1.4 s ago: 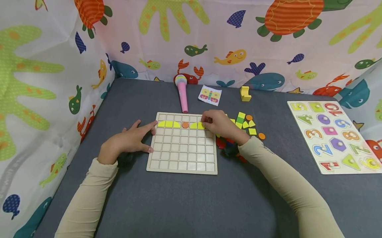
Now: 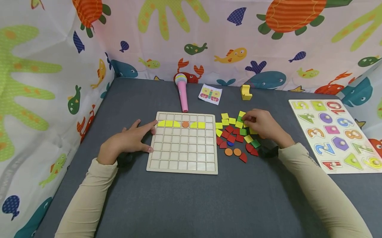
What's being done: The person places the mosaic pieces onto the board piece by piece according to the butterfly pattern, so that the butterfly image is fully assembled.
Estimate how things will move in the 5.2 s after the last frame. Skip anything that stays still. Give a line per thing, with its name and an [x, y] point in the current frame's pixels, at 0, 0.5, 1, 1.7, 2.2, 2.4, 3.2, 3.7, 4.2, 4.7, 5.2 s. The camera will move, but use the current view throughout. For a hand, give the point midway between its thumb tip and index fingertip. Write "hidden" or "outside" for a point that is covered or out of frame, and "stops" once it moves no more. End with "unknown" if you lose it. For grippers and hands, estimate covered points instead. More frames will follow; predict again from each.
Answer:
yellow quarter-circle tile: hidden [252, 123] [259, 121] [231, 115] [211, 122] [208, 124] stops
yellow square tile: [225, 116] [225, 116] [225, 116] [225, 116] [225, 116] [225, 116] [225, 116] [225, 116] [225, 116] [226, 117] [215, 109]
right hand: [244, 122] [252, 123] [259, 120] [233, 116] [215, 121] [211, 124] [208, 129] [222, 115] [226, 116] [226, 117] [217, 108]

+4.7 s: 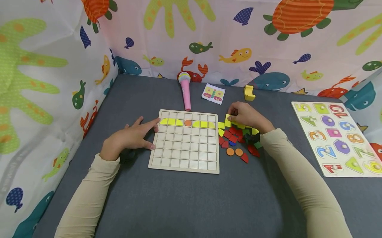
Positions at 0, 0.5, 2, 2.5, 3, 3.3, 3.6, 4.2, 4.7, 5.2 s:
yellow square tile: [229, 117] [218, 109] [161, 127] stops
orange round tile: [252, 117] [252, 117] [252, 117] [252, 117] [252, 117] [252, 117] [252, 117] [252, 117] [252, 116] [233, 114]
right hand: [229, 117] [221, 108] [165, 125] [166, 128] [184, 125] [203, 121] [226, 115] [249, 115] [251, 116] [233, 114]

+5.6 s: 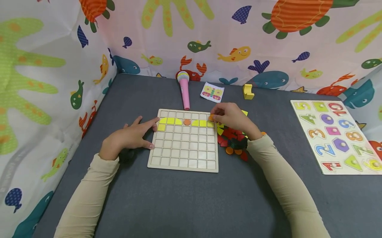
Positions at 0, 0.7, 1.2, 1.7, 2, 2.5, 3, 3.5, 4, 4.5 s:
orange round tile: [212, 118] [184, 124] [170, 127] stops
yellow square tile: [220, 125] [220, 125] [220, 125] [220, 125] [220, 125] [220, 125] [220, 125] [220, 124] [221, 117] [206, 116]
right hand: [213, 117] [186, 124] [173, 126] [173, 127] [171, 131] [194, 123] [219, 118] [221, 124] [223, 117] [209, 116]

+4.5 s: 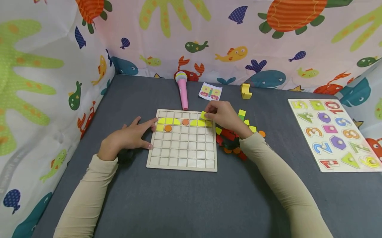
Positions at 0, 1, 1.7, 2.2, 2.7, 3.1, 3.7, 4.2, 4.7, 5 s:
yellow square tile: [204, 116] [177, 125] stops
right hand: [207, 115] [178, 125] [179, 125] [179, 128] [191, 127] [212, 120] [236, 119] [240, 118] [240, 119] [240, 116]

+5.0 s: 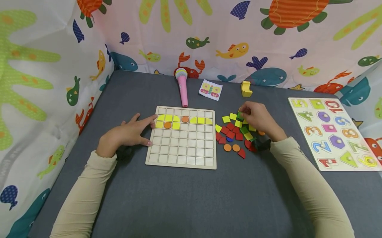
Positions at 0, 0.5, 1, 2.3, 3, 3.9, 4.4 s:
green square tile: [240, 115] [217, 113] [189, 122] [184, 126] stops
yellow square tile: [240, 110] [240, 110] [240, 110] [240, 110] hidden [242, 106] [225, 108]
right hand: [240, 114] [219, 111] [190, 120] [199, 122] [237, 110] [245, 105] [227, 108]

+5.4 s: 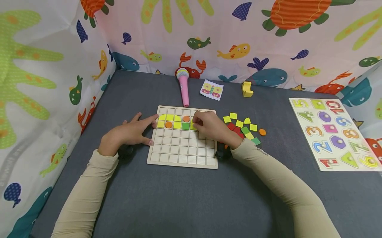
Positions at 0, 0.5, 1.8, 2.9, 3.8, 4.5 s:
orange round tile: [262, 132] [262, 132] [262, 132] hidden [266, 129] [240, 118]
right hand: [195, 125] [195, 127] [200, 127] [234, 125] [263, 129] [241, 119]

